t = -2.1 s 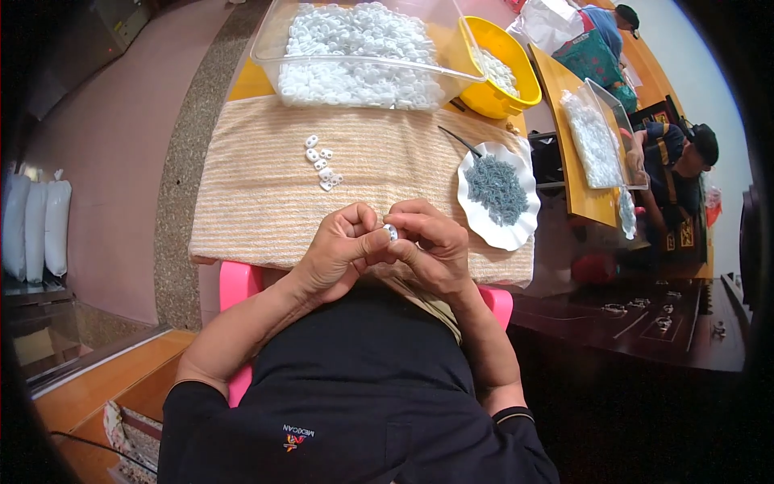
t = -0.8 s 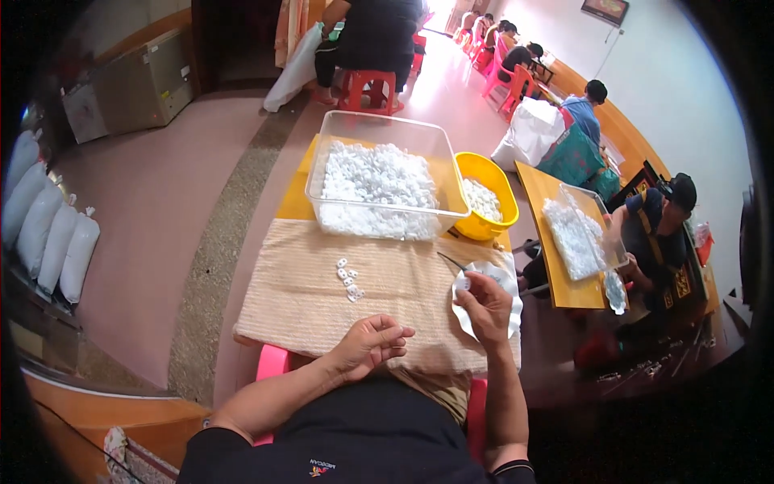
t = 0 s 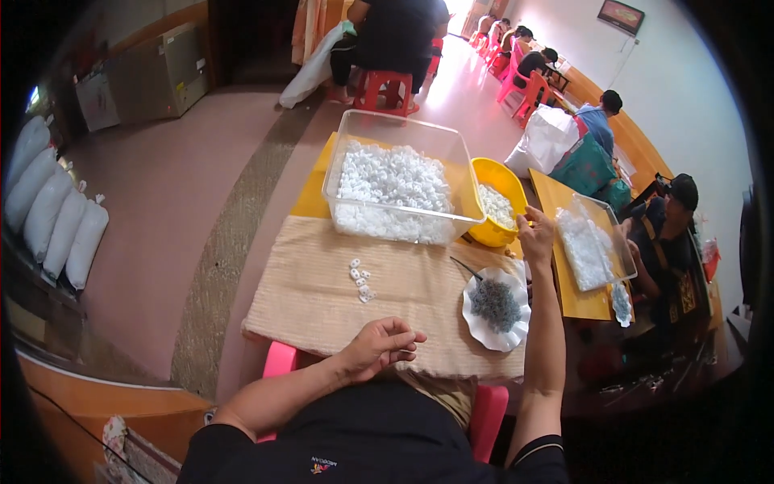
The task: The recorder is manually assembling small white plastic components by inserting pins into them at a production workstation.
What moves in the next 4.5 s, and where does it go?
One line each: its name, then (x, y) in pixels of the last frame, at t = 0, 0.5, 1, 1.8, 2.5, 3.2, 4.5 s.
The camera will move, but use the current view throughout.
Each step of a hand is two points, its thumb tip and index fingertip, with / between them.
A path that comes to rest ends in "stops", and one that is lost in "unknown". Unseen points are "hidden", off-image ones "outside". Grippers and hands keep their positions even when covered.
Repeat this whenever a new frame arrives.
small white plastic component: (365, 275) (365, 275) (364, 269) (390, 275) (397, 309) (403, 317) (406, 318)
left hand: (408, 334)/(409, 333) (418, 343)/(419, 344) (423, 350)/(424, 350) (408, 326)/(408, 327) (392, 311)/(399, 314) (392, 315)/(398, 317) (397, 317)/(402, 318)
right hand: (521, 213)/(528, 203) (413, 274)/(413, 265) (377, 273)/(369, 263) (390, 282)/(391, 274) (404, 318)/(399, 306) (404, 324)/(406, 310) (408, 327)/(409, 316)

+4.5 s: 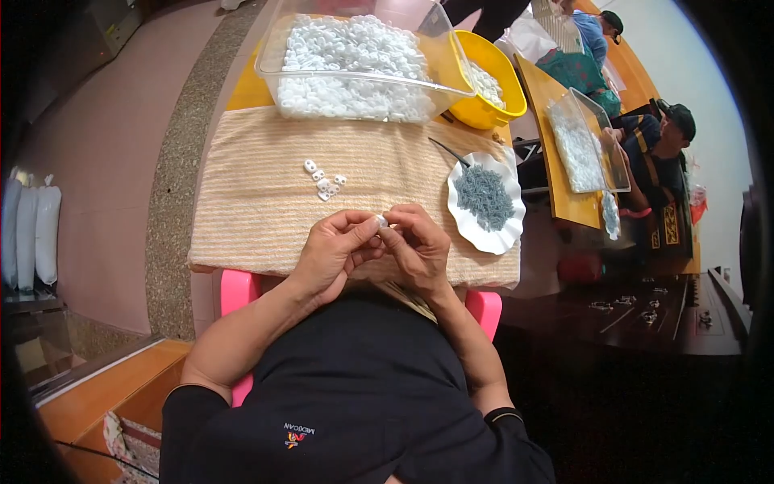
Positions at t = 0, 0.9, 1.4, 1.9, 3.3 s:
right hand: (385, 231)/(384, 217) (390, 236)/(386, 217) (383, 237)/(384, 221) (381, 240)/(384, 224) (471, 180)/(474, 159)

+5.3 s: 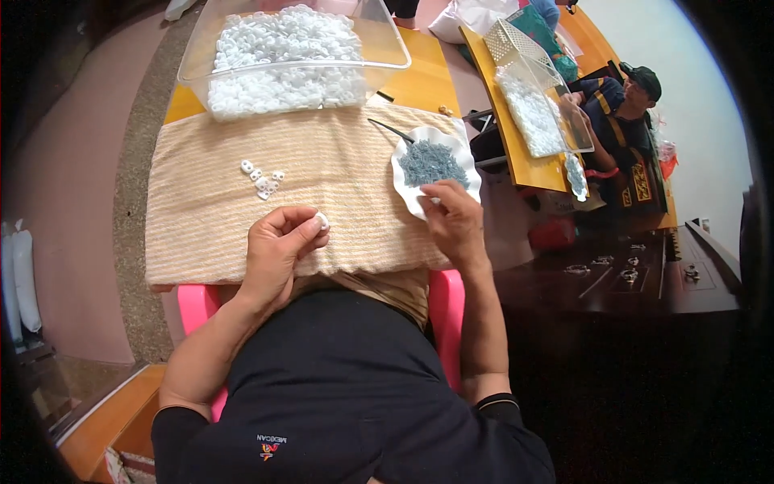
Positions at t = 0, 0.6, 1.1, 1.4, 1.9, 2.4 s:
small white plastic component: (322, 220) (328, 226) (318, 219) (312, 211) (323, 194) (323, 194)
small white plastic component: (277, 175) (277, 175) (278, 180) (286, 188) (300, 202) (317, 217)
left hand: (314, 222)/(316, 214) (325, 226)/(326, 218) (319, 220)/(319, 213) (311, 213)/(313, 205) (306, 210)/(305, 196) (314, 216)/(320, 217)
right hand: (420, 203)/(421, 192) (397, 197)/(396, 185) (298, 183)/(287, 172) (306, 176)/(298, 168) (330, 205)/(325, 199) (328, 222)/(321, 211)

